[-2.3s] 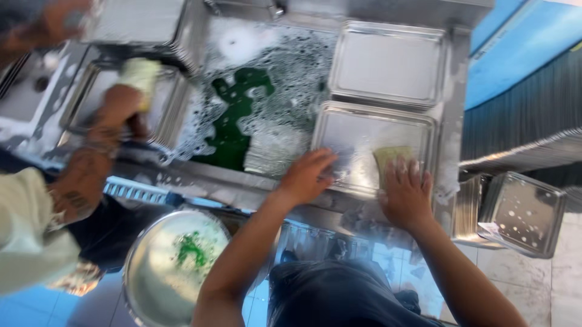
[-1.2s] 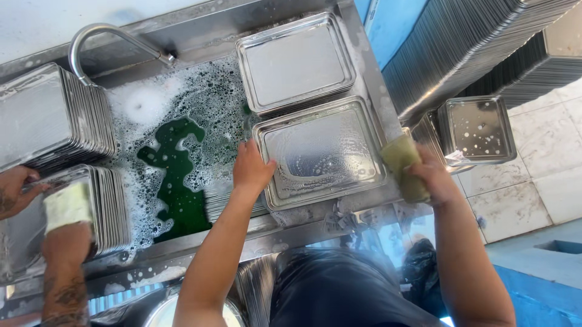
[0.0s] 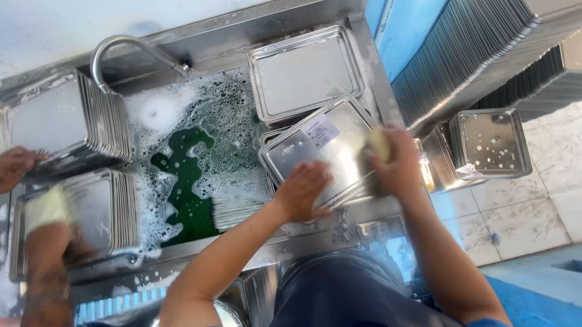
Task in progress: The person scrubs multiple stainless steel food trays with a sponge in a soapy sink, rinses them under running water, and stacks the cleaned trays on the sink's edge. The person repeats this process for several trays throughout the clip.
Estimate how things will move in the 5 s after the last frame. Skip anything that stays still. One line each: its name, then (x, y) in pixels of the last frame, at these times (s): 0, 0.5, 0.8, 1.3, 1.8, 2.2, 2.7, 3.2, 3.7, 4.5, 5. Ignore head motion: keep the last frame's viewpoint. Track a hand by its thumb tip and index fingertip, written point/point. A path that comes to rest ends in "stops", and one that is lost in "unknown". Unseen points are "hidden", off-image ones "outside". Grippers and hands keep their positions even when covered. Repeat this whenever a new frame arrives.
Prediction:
yellow-green sponge: (380, 147) (360, 150) (351, 154) (337, 145) (298, 204) (292, 167) (291, 177) (458, 159) (362, 171) (333, 179) (289, 195)
stainless steel tray: (326, 154) (325, 156) (317, 154) (318, 149) (312, 134) (304, 65) stops
stainless steel tray: hidden hidden hidden (349, 162) (349, 162) (349, 162) (335, 154) (330, 121) (338, 165) (342, 169) (340, 169)
white paper label: (319, 131) (344, 138) (321, 124) (497, 175) (477, 194) (464, 206) stops
left hand: (329, 212)/(329, 177) (339, 153)/(338, 139) (312, 126)/(314, 124) (298, 114)/(289, 115) (304, 109)/(285, 112) (307, 91)/(317, 78) (303, 132)/(300, 129) (294, 119)/(289, 110) (337, 186)/(325, 148) (329, 159)/(319, 139) (322, 131)/(311, 139)
right hand: (371, 150)/(385, 130) (356, 159)/(365, 139) (344, 160)/(356, 142) (332, 154)/(342, 122) (316, 214)/(303, 198) (287, 192)/(287, 167) (290, 206)/(289, 175) (457, 173)/(457, 152) (363, 182)/(363, 161) (325, 203)/(322, 178) (300, 205)/(290, 186)

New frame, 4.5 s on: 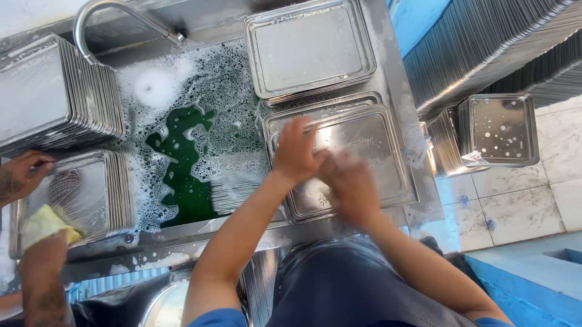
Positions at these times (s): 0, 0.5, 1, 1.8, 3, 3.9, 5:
yellow-green sponge: (332, 170) (286, 185) (360, 123) (448, 155) (368, 148) (289, 197) (305, 192)
stainless steel tray: (344, 162) (340, 160) (322, 42) (310, 53) (310, 53) (310, 53) hidden
stainless steel tray: (318, 105) (318, 105) (318, 105) (344, 116) (335, 161) (341, 160) (308, 53)
left hand: (329, 149)/(319, 127) (323, 118)/(311, 126) (299, 78)/(309, 65) (309, 117)/(308, 110) (349, 205)/(352, 202) (313, 121)/(297, 129) (304, 126)/(302, 120)
right hand: (323, 194)/(321, 169) (297, 195)/(287, 175) (334, 145)/(344, 116) (461, 156)/(453, 133) (366, 169)/(365, 149) (295, 221)/(279, 204) (320, 217)/(301, 201)

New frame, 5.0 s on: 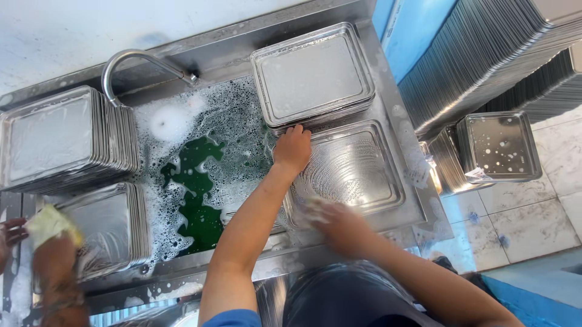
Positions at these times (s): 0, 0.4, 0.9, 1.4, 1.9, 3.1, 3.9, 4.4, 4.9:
yellow-green sponge: (312, 209) (482, 162) (378, 178) (372, 172) (374, 161) (415, 226) stops
stainless steel tray: (344, 174) (356, 161) (348, 177) (336, 180) (343, 195) (302, 86) stops
stainless steel tray: hidden (351, 134) (351, 134) (351, 134) (351, 134) (332, 180) (324, 184) stops
bunch of plastic food wrappers: hidden (319, 136) (319, 136) (319, 136) (319, 136) (319, 136) (346, 174) (369, 191) (523, 203)
white paper label: hidden hidden (357, 181) (362, 241) hidden hidden hidden hidden hidden
left hand: (307, 144)/(305, 139) (319, 176)/(325, 162) (354, 197)/(346, 165) (361, 239)/(365, 230) (330, 152)/(315, 154) (292, 190)/(275, 175) (366, 260)/(354, 226) (416, 289)/(421, 274) (398, 254)/(385, 228)
right hand: (327, 233)/(308, 218) (478, 170)/(474, 151) (381, 186)/(377, 165) (377, 181)/(376, 161) (359, 181)/(361, 153) (363, 172)/(367, 143) (362, 170)/(364, 155) (396, 202)/(393, 189) (444, 198)/(444, 179)

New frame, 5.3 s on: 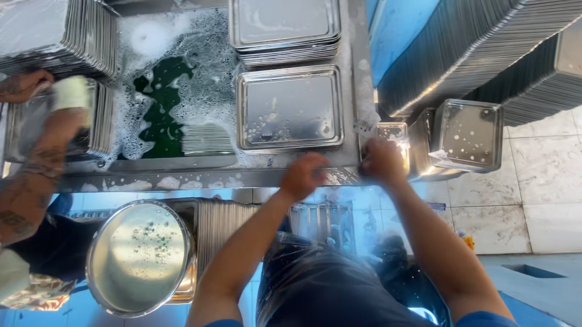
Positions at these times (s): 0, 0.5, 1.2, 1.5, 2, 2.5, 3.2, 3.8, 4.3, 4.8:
yellow-green sponge: (366, 153) (312, 103) (319, 69) (270, 88) (260, 99) (268, 120) (347, 106) (324, 115) (281, 122) (331, 91)
stainless steel tray: (289, 108) (311, 121) (309, 116) (311, 112) (314, 112) (313, 114) (300, 106) (305, 112) (334, 111) (323, 116)
white paper label: hidden hidden hidden hidden hidden hidden (294, 82) (312, 101) (309, 49) hidden
left hand: (326, 175)/(326, 163) (287, 100)/(277, 82) (299, 72)/(286, 89) (299, 64)/(287, 86) (296, 67)/(290, 77) (304, 74)/(304, 68) (305, 155)/(307, 114) (304, 105)/(306, 103) (310, 67)/(314, 58) (307, 81)/(298, 78)
right hand: (366, 156)/(369, 148) (291, 157)/(292, 122) (299, 120)/(317, 84) (264, 116)/(277, 89) (249, 146)/(264, 117) (255, 158)/(263, 129) (352, 130)/(360, 108) (324, 148)/(325, 126) (286, 162)/(279, 143) (331, 125)/(327, 109)

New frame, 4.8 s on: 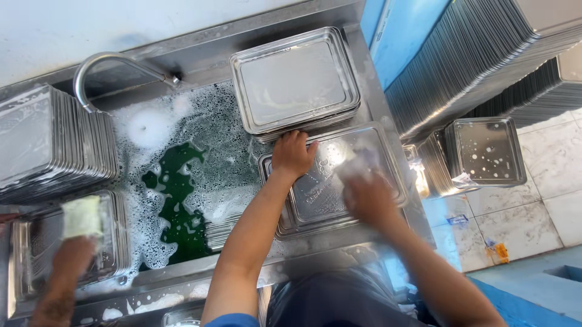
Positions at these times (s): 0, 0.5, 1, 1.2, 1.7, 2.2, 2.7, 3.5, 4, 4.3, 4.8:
yellow-green sponge: (356, 167) (285, 211) (410, 164) (411, 163) (499, 173) (342, 196) (293, 213) (388, 176) (386, 179) (352, 184) (360, 180)
stainless steel tray: (338, 175) (345, 174) (353, 178) (361, 180) (427, 166) (298, 77) stops
stainless steel tray: (269, 177) (269, 177) (269, 177) (269, 177) (269, 177) (269, 177) (325, 187) (319, 198) (319, 214) (325, 204) (324, 198)
white paper label: hidden hidden hidden hidden hidden hidden hidden hidden (329, 204) (331, 201) (352, 217)
left hand: (315, 142)/(303, 138) (318, 137)/(310, 141) (333, 151)/(316, 140) (344, 154)/(326, 138) (373, 179)/(359, 157) (281, 128)/(290, 116) (291, 154)/(293, 146) (268, 183)/(261, 172) (284, 212)/(301, 185) (338, 215)/(329, 184) (354, 215)/(353, 213)
right hand: (352, 186)/(344, 171) (292, 232)/(278, 216) (409, 176)/(414, 152) (411, 176)/(416, 151) (480, 186)/(502, 162) (343, 214)/(335, 190) (303, 249)/(292, 224) (388, 182)/(390, 158) (378, 183)/(385, 167) (349, 196)/(352, 172) (358, 188)/(361, 168)

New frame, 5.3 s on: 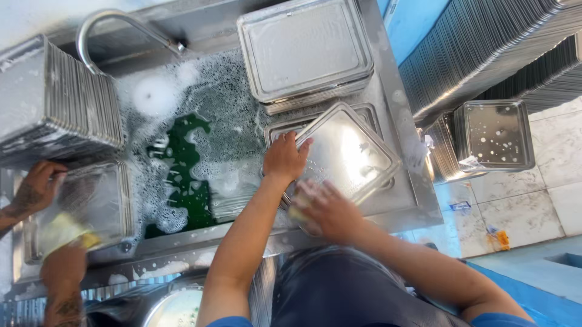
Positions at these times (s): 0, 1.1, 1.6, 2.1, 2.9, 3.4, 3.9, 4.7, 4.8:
yellow-green sponge: (305, 205) (354, 183) (305, 191) (450, 158) (336, 176) (345, 187) (368, 126) (428, 156) (400, 146)
stainless steel tray: (336, 163) (311, 38) (304, 36) stops
stainless steel tray: (296, 130) (296, 130) (333, 155) (353, 114) (334, 153) (327, 155) (335, 159) (371, 86) (388, 20)
left hand: (309, 140)/(294, 135) (298, 101)/(300, 87) (296, 131)/(295, 120) (295, 130)/(294, 121) (324, 128)/(323, 124) (364, 128)/(372, 126) (324, 120)/(311, 116) (339, 104)/(312, 88) (321, 78)/(304, 62)
right hand: (310, 218)/(298, 198) (346, 197)/(350, 166) (312, 212)/(292, 195) (452, 165)/(445, 139) (340, 197)/(333, 174) (326, 202)/(325, 184) (352, 137)/(366, 108) (422, 166)/(432, 148) (392, 163)/(400, 143)

